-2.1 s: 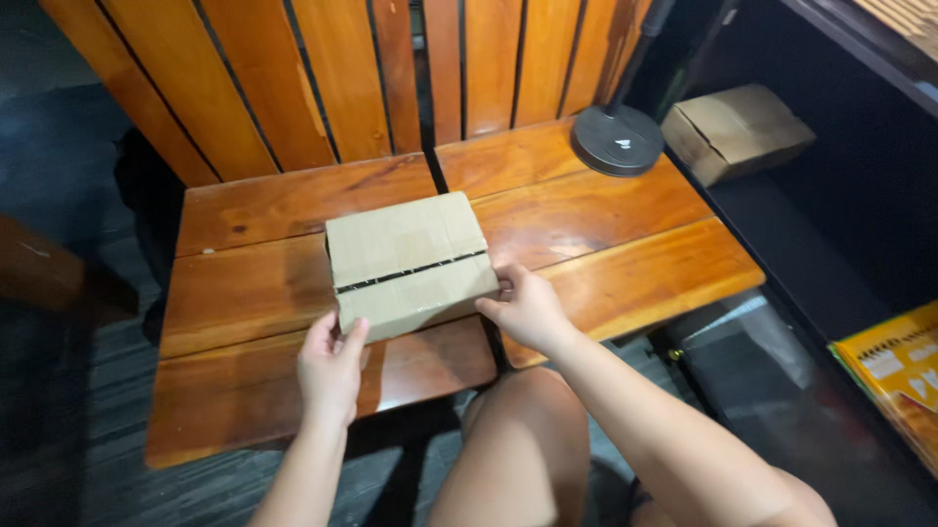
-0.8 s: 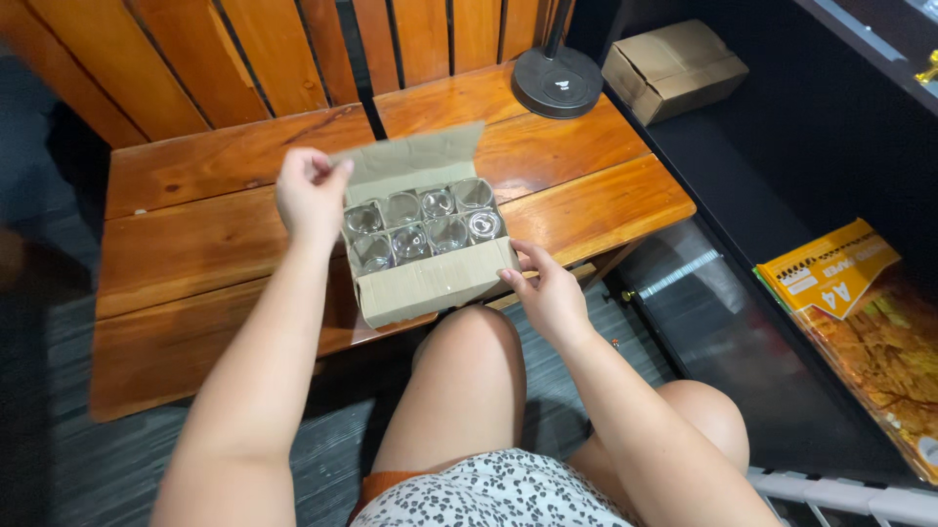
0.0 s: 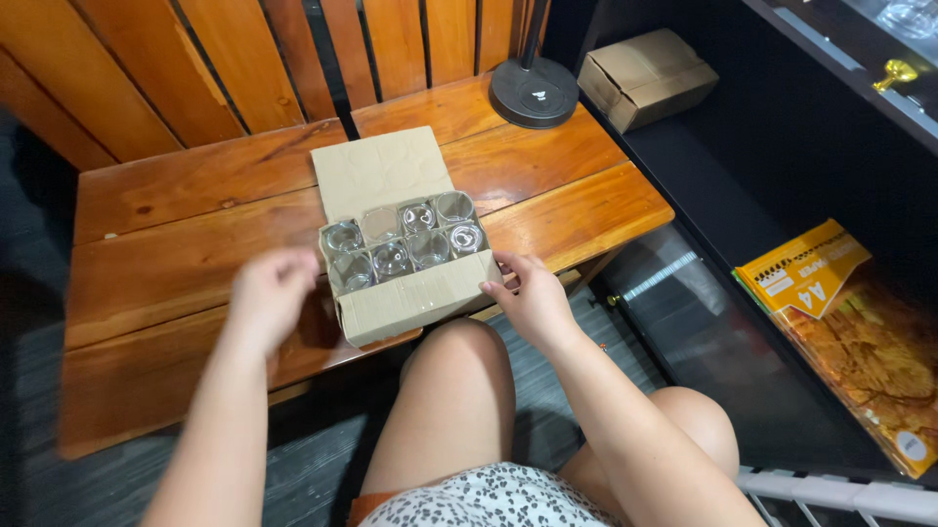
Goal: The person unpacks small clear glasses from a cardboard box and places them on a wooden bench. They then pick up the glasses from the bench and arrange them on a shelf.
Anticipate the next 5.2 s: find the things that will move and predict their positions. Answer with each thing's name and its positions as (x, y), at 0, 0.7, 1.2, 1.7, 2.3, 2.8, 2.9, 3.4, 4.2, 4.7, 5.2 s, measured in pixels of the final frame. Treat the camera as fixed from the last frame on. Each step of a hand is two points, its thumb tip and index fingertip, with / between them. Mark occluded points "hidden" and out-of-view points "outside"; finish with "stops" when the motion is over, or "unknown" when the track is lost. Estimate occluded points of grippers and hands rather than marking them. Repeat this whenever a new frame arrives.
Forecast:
small clear glass: hidden hidden hidden (480, 273) (480, 273) (478, 270) (477, 272) (478, 273) (497, 242) (589, 164) (596, 106)
left hand: (317, 266)/(318, 257) (342, 333)/(338, 311) (308, 320)/(336, 321) (378, 414)/(352, 400) (373, 403)/(346, 359) (444, 298)/(438, 276) (455, 295)/(448, 271) (465, 295)/(455, 265) (493, 270)/(489, 223) (587, 189)/(584, 157) (593, 129)/(586, 98)
right hand: (485, 286)/(492, 257) (485, 257)/(486, 254) (520, 242)/(502, 264) (506, 334)/(524, 310) (508, 295)/(523, 287) (479, 295)/(486, 252) (480, 299)/(485, 252) (493, 297)/(486, 253) (503, 268)/(506, 220) (581, 186)/(604, 142) (588, 120)/(612, 95)

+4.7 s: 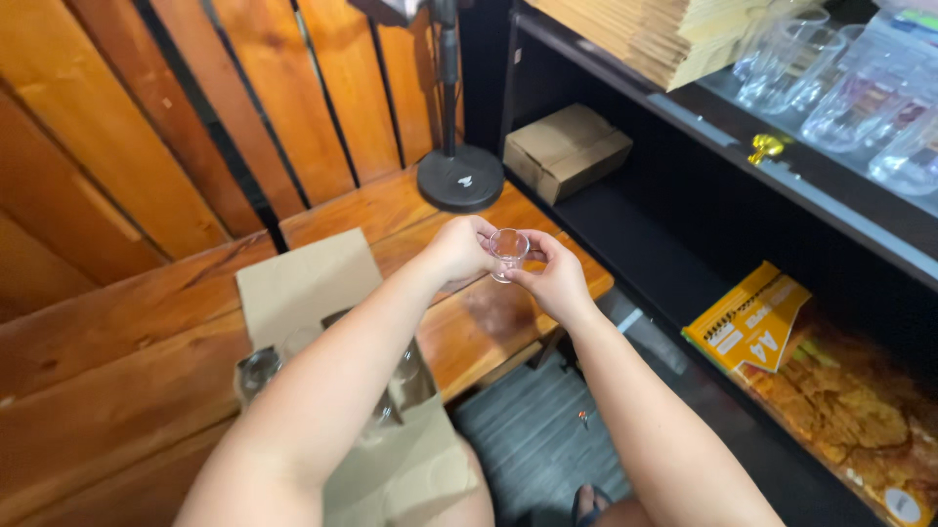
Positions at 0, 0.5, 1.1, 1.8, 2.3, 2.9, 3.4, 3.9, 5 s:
small clear glass: (507, 253) (514, 190) stops
small clear glass: (367, 409) (367, 409) (367, 409) (367, 409) (367, 409) (365, 414) (362, 405) (402, 340) (493, 237)
left hand: (509, 277)/(503, 245) (516, 210)/(504, 182) (518, 207)/(505, 190) (425, 300)/(418, 273) (351, 446)/(338, 407) (334, 427)/(344, 407) (326, 421)/(338, 388) (381, 347)/(390, 346) (496, 252)/(483, 225)
right hand: (503, 277)/(518, 231) (508, 204)/(527, 177) (511, 205)/(526, 181) (489, 273)/(495, 251) (390, 421)/(384, 386) (365, 448)/(372, 395) (350, 440)/(362, 386) (390, 374)/(415, 319) (482, 262)/(503, 228)

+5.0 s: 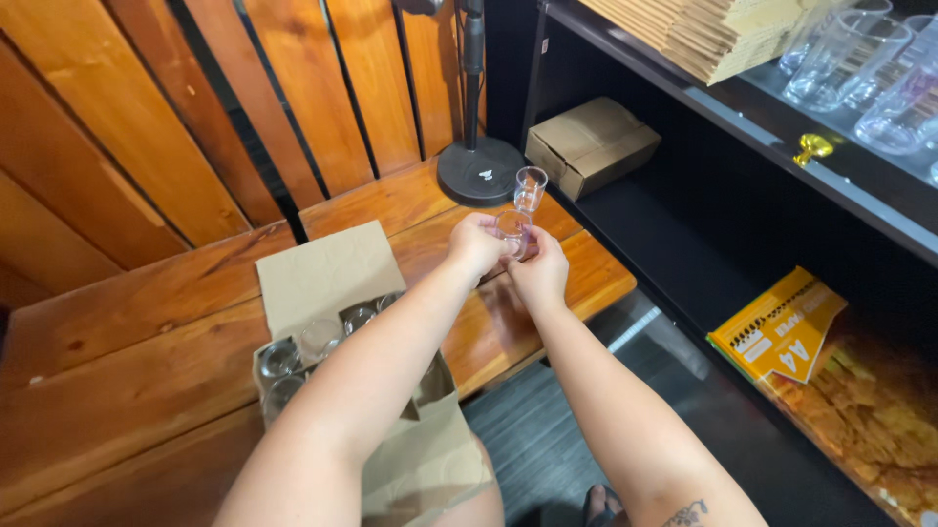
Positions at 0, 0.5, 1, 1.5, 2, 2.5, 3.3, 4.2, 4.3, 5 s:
small clear glass: (511, 234) (507, 214) (507, 208) stops
small clear glass: (347, 428) (347, 428) (347, 428) (347, 428) (347, 428) (347, 428) (341, 423) (342, 392) (358, 370) (529, 258)
left hand: (514, 250)/(501, 221) (516, 230)/(501, 207) (510, 231)/(500, 226) (512, 227)/(502, 227) (492, 249)/(484, 240) (311, 423)/(307, 401) (318, 461)/(315, 416) (330, 429)/(318, 374) (348, 410)/(333, 354) (532, 278)/(518, 242)
right hand: (499, 260)/(523, 226) (507, 231)/(526, 206) (508, 231)/(520, 223) (507, 226)/(511, 221) (496, 250)/(500, 246) (362, 411)/(357, 387) (362, 441)/(349, 402) (350, 425)/(348, 363) (362, 406)/(363, 343) (518, 277)/(547, 239)

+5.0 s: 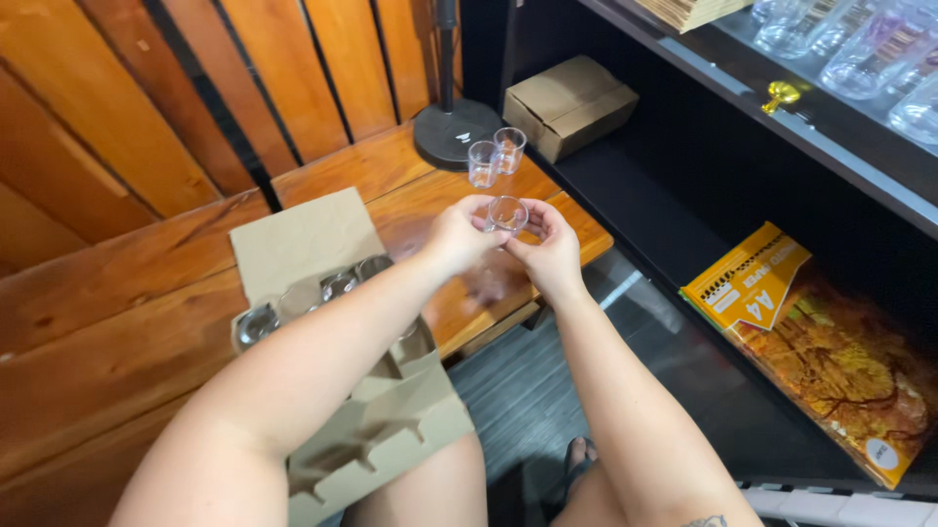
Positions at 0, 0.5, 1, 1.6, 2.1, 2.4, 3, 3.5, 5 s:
small clear glass: (506, 218) (527, 180) (532, 171) stops
small clear glass: (360, 330) (360, 330) (360, 330) (360, 330) (360, 330) (360, 330) (360, 330) (356, 325) (444, 245)
left hand: (510, 238)/(495, 203) (536, 204)/(520, 179) (537, 181)/(528, 170) (534, 213)/(524, 201) (415, 260)/(418, 235) (336, 330)/(331, 306) (352, 347)/(332, 316) (347, 349)/(334, 316) (443, 275)/(424, 224)
right hand: (495, 236)/(522, 197) (523, 193)/(544, 160) (525, 182)/(549, 154) (558, 170)/(574, 157) unknown

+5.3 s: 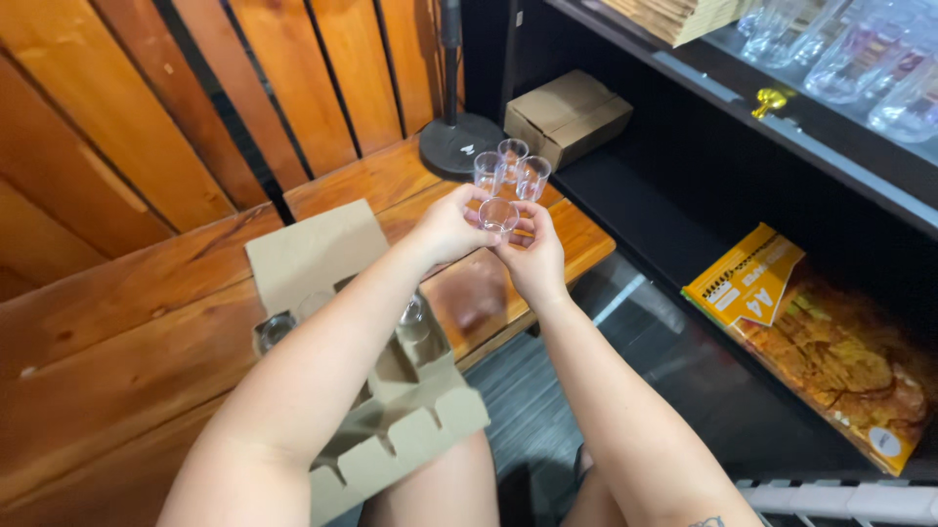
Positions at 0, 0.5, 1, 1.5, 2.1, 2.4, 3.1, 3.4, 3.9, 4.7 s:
small clear glass: (498, 218) (508, 184) (509, 183) (506, 194) stops
small clear glass: (412, 315) (412, 315) (412, 315) (412, 315) (412, 315) (398, 313) (400, 311) (401, 296) (413, 270) (450, 196)
left hand: (499, 245)/(492, 204) (515, 207)/(499, 187) (523, 206)/(506, 194) (504, 203)/(492, 192) (388, 275)/(385, 259) (382, 307)/(381, 295) (378, 321)/(379, 303) (383, 319)/(380, 299) (404, 273)/(408, 278) (460, 212)/(436, 191)
right hand: (487, 237)/(516, 201) (504, 206)/(524, 184) (503, 203)/(525, 188) (505, 214)/(532, 202) (408, 316)/(408, 280) (405, 346)/(393, 301) (395, 338)/(391, 295) (385, 326)/(386, 278) (410, 298)/(438, 254) (448, 235)/(467, 196)

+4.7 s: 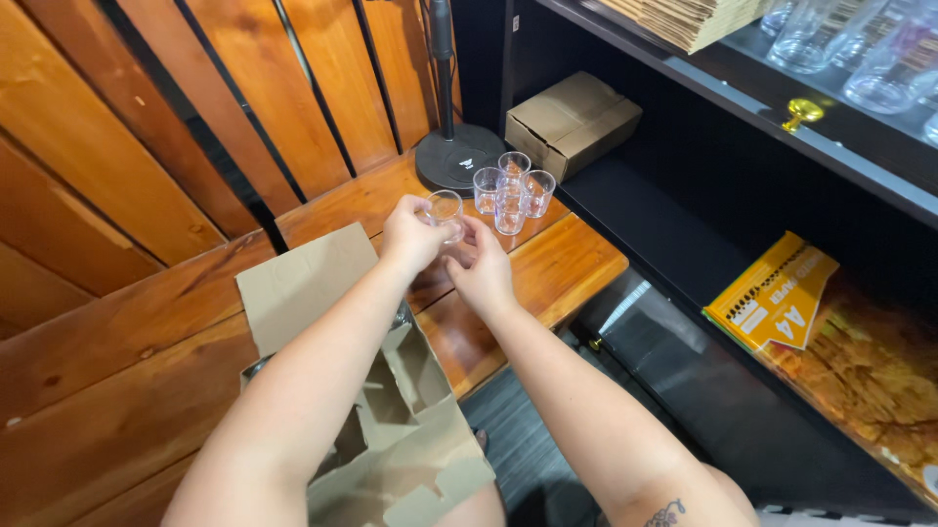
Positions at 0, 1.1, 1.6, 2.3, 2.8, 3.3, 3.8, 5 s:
small clear glass: (446, 215) (460, 199) stops
small clear glass: hidden hidden hidden (313, 398) (312, 396) (316, 401) (307, 382) (478, 254)
left hand: (457, 231)/(431, 209) (472, 214)/(444, 197) (410, 276)/(398, 256) (287, 448)/(271, 423) (321, 441)/(302, 411) (314, 444)/(296, 415) (283, 412)/(280, 387) (480, 263)/(453, 244)
right hand: (444, 258)/(463, 215) (452, 245)/(480, 206) (434, 264)/(443, 240) (326, 433)/(319, 382) (326, 428)/(321, 378) (321, 435)/(326, 382) (295, 421)/(306, 363) (465, 279)/(489, 245)

